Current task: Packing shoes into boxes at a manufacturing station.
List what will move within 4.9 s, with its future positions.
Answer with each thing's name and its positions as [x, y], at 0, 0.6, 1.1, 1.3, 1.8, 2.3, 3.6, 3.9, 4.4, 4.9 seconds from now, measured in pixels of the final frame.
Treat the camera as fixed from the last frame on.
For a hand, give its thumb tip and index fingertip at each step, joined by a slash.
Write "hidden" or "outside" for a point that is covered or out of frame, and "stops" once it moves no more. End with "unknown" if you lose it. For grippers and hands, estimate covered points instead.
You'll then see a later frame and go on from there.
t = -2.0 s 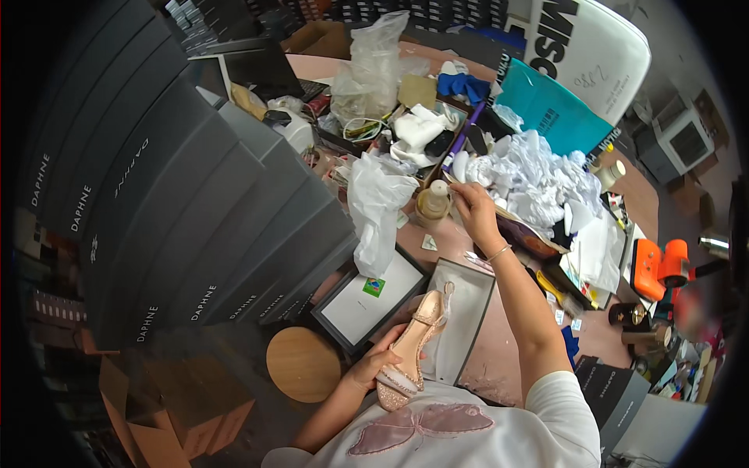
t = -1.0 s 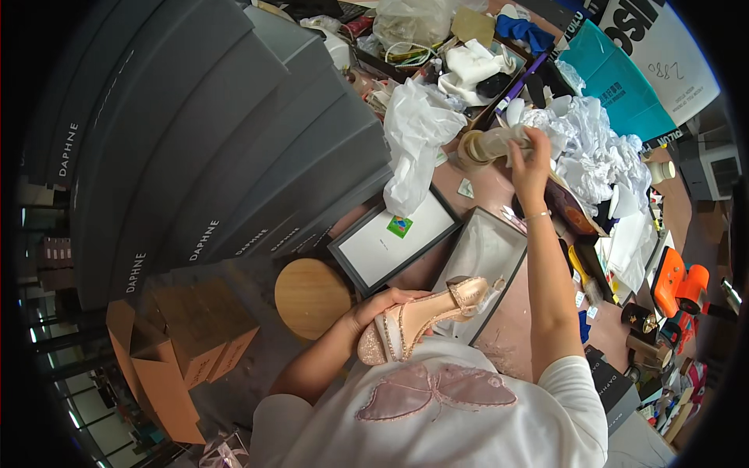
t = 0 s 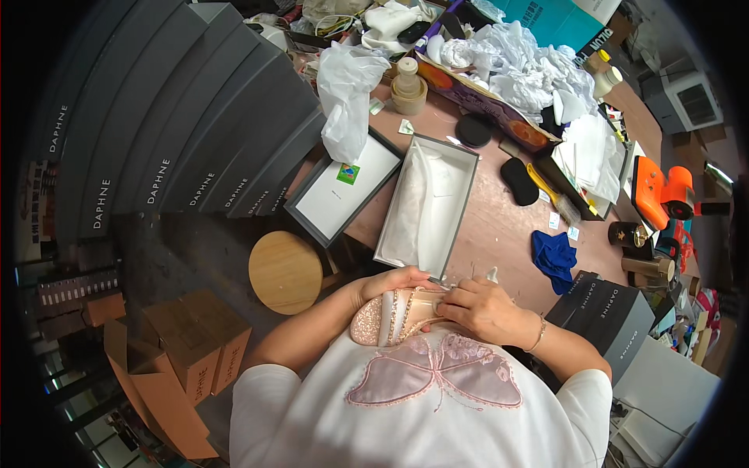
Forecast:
rose-gold block-heel sandal: [407, 315] [412, 323] [407, 316] [411, 281] [391, 229] [428, 216] [348, 160] stops
rose-gold block-heel sandal: hidden hidden hidden hidden hidden hidden hidden hidden [440, 174] [488, 207]
white translucent shoe bag: [418, 205] [418, 205] [418, 205] [418, 205] [418, 205] [418, 205] [411, 184] [393, 210] [385, 214] [414, 258]
small off-white wiping rag: [491, 276] [492, 281] [496, 275] [522, 260] [517, 243] stops
left hand: [428, 273]/[447, 301] [430, 278]/[450, 304] [416, 270]/[441, 293] [394, 243]/[430, 259] [367, 193]/[411, 218] [378, 195]/[410, 211] [401, 256]/[395, 205] [365, 215]/[381, 198] [324, 191]/[361, 189] [359, 197]/[370, 209]
right hand: [450, 324]/[437, 311] [444, 332]/[434, 323] [457, 315]/[447, 307] [531, 251]/[529, 241] [522, 231]/[540, 212] [444, 252]/[413, 241] [413, 217]/[418, 204] [417, 205]/[430, 184] [378, 279]/[377, 270] [476, 262]/[474, 259]

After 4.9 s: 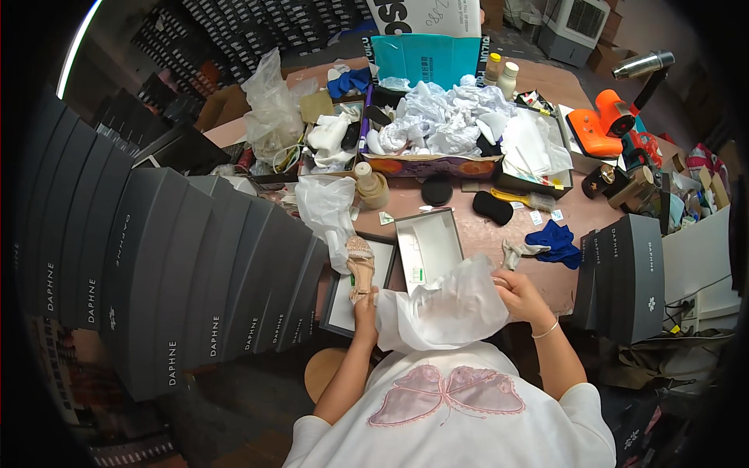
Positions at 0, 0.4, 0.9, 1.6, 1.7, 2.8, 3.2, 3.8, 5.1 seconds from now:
rose-gold block-heel sandal: [362, 267] [362, 267] [362, 267] [362, 267] [362, 267] [362, 267] [362, 267] [362, 267] [422, 288]
rose-gold block-heel sandal: [478, 242] [516, 244] [448, 257] [428, 291] [429, 293] [425, 267] [443, 275] [459, 279] [460, 285]
white translucent shoe bag: [442, 309] [423, 264] [434, 237] stops
left hand: [377, 290]/[390, 295] [318, 277]/[335, 271] [440, 266]/[447, 249] [415, 278]/[446, 281] [417, 281]/[447, 284] [412, 263]/[427, 253] [426, 273]/[428, 258] [422, 292]/[428, 279] [420, 297]/[424, 281]
right hand: [489, 286]/[487, 285] [550, 264]/[541, 263] [485, 289]/[477, 279] [436, 340]/[432, 325] [438, 343]/[434, 326] [456, 326]/[454, 277] [495, 295]/[457, 288] [460, 295]/[454, 280] [472, 309]/[463, 300]

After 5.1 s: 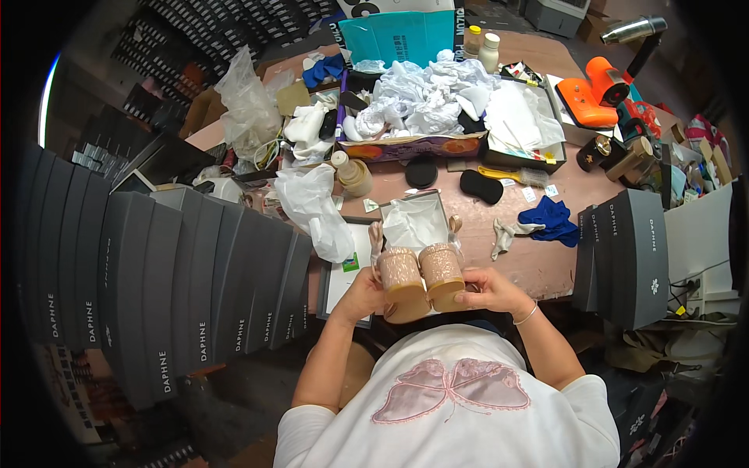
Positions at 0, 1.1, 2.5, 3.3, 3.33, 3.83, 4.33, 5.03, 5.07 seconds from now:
rose-gold block-heel sandal: [400, 281] [390, 291] [383, 267] [529, 255] [531, 258] [429, 333] hidden hidden hidden
rose-gold block-heel sandal: [442, 275] [488, 263] [495, 262] [495, 262] [495, 262] [495, 262] [495, 262] [483, 259] [485, 260]
white translucent shoe bag: [413, 225] [413, 225] [413, 225] [453, 172] [449, 175] [352, 261] [407, 290] [546, 270] [551, 271]
left hand: [403, 289]/[407, 271] [397, 294]/[388, 295] [389, 287]/[394, 266] [439, 216]/[420, 228] [430, 218]/[412, 230] [357, 298]/[364, 281] [422, 363]/[446, 345] [483, 261]/[476, 259] [484, 261]/[477, 259]
right hand: [458, 299]/[449, 289] [488, 267]/[491, 253] [412, 328]/[415, 268] [552, 274]/[519, 265] [553, 279]/[520, 269] [435, 334]/[422, 309] [412, 310]/[408, 299] [528, 302]/[526, 291] [526, 313]/[521, 302]

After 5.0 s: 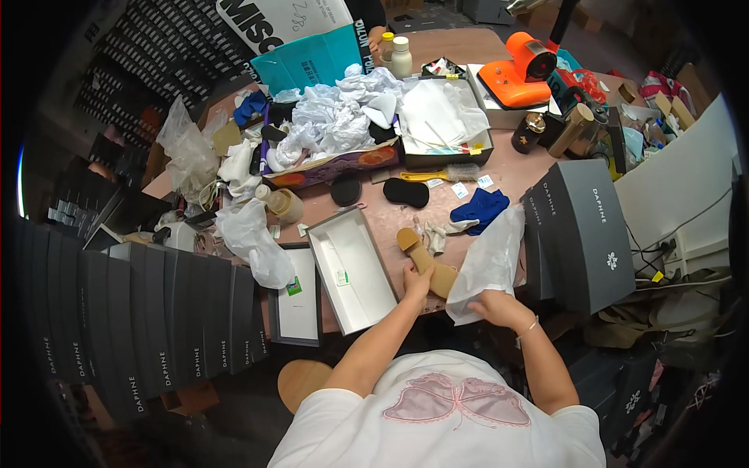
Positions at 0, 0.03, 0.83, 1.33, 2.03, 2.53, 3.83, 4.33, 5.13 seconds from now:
rose-gold block-heel sandal: [427, 262] [430, 264] [405, 299] [362, 277] [347, 308] [355, 315] hidden hidden hidden
white translucent shoe bag: [252, 240] [252, 240] [257, 245] [248, 212] [287, 285] [301, 280] [387, 274] [447, 283] [437, 269]
left hand: [427, 265]/[421, 264] [428, 264]/[423, 263] [254, 213]/[247, 201] [275, 249]/[273, 239] [295, 308]/[286, 293] [294, 296]/[291, 282] [397, 348]/[418, 346] [405, 352]/[425, 348] [432, 321]/[419, 284]
right hand: [475, 299]/[473, 289] [471, 312]/[467, 301] [419, 329]/[412, 291] [394, 308]/[371, 270] [373, 297]/[347, 301] [367, 314]/[353, 307] [393, 240]/[392, 227] [412, 246]/[415, 230] [462, 301]/[466, 269]

